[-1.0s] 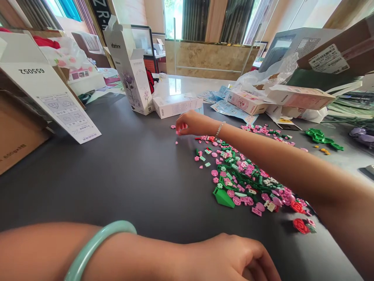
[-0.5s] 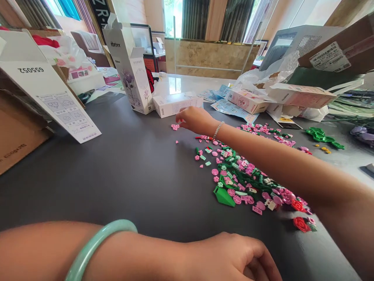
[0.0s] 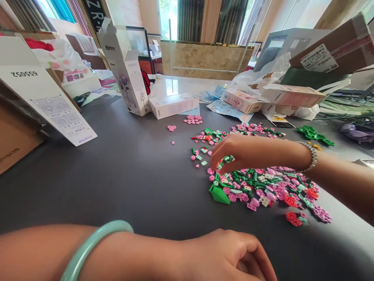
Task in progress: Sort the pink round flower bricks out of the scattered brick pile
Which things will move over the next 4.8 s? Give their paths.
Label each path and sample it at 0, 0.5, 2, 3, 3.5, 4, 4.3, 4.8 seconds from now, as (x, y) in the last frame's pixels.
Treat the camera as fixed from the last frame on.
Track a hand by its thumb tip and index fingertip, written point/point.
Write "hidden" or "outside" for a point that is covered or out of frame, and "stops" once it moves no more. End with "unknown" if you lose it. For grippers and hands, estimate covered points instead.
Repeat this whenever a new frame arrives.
pink round flower brick: (210, 171) hidden (237, 238) (236, 243) (233, 236) (228, 243) stops
pink round flower brick: hidden hidden hidden (231, 177) (241, 220) (239, 229) stops
left hand: outside outside (238, 201)/(256, 231) (241, 210)/(260, 234) (221, 184)/(262, 229) (216, 185)/(259, 226) (214, 186)/(256, 222) (214, 189)/(255, 222)
right hand: (217, 173)/(214, 177) (211, 173)/(212, 181) (261, 242)/(254, 255) (234, 179)/(239, 187) (242, 217)/(253, 232) (239, 194)/(246, 205) (238, 195)/(236, 202) (238, 192)/(235, 198)

